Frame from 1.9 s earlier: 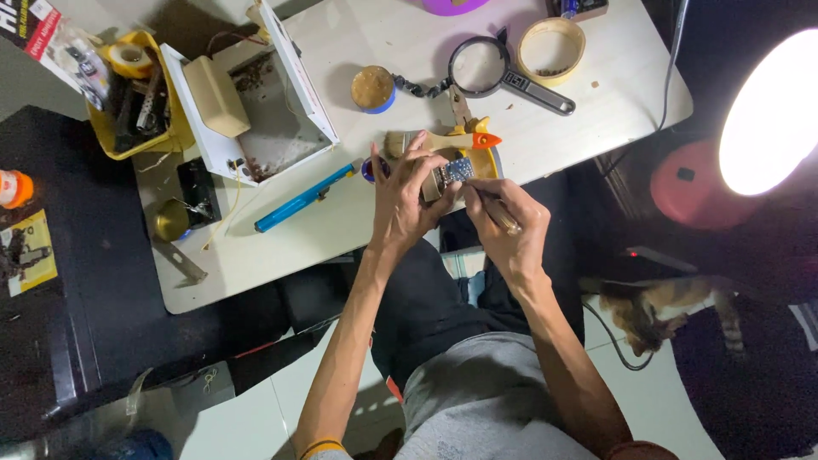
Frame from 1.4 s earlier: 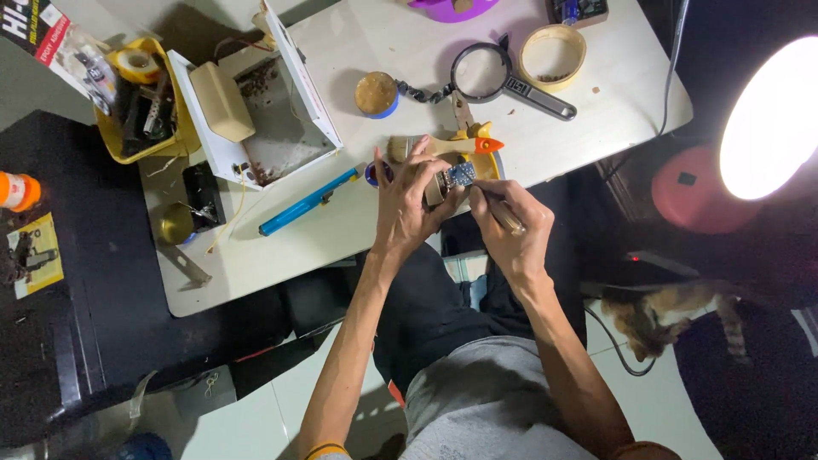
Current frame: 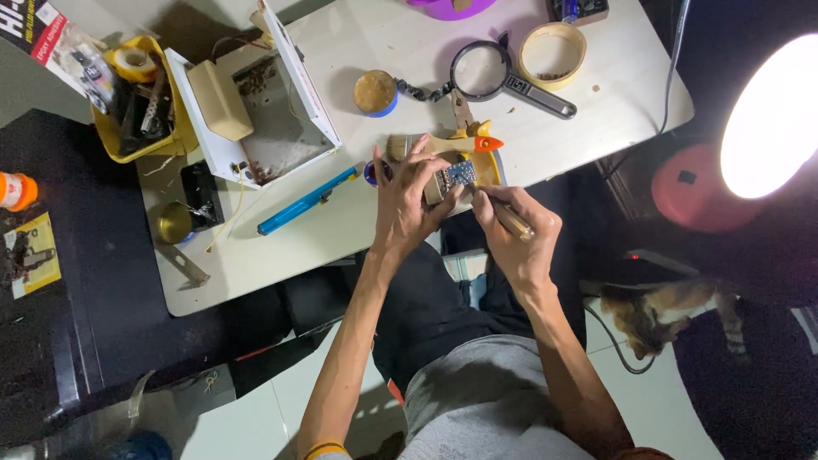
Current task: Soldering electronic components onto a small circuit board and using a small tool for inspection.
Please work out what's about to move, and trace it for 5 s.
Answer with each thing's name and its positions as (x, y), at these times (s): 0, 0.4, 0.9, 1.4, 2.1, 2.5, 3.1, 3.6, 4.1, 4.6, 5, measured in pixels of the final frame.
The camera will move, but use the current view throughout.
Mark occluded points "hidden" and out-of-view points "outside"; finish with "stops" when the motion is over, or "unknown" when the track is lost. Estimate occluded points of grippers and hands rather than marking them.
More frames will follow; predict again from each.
small wooden-handled precision tool: (506, 215) (503, 210) (502, 210) (504, 208) (503, 204) (504, 204) (505, 209) (504, 205) (510, 204) (512, 200) (518, 201)

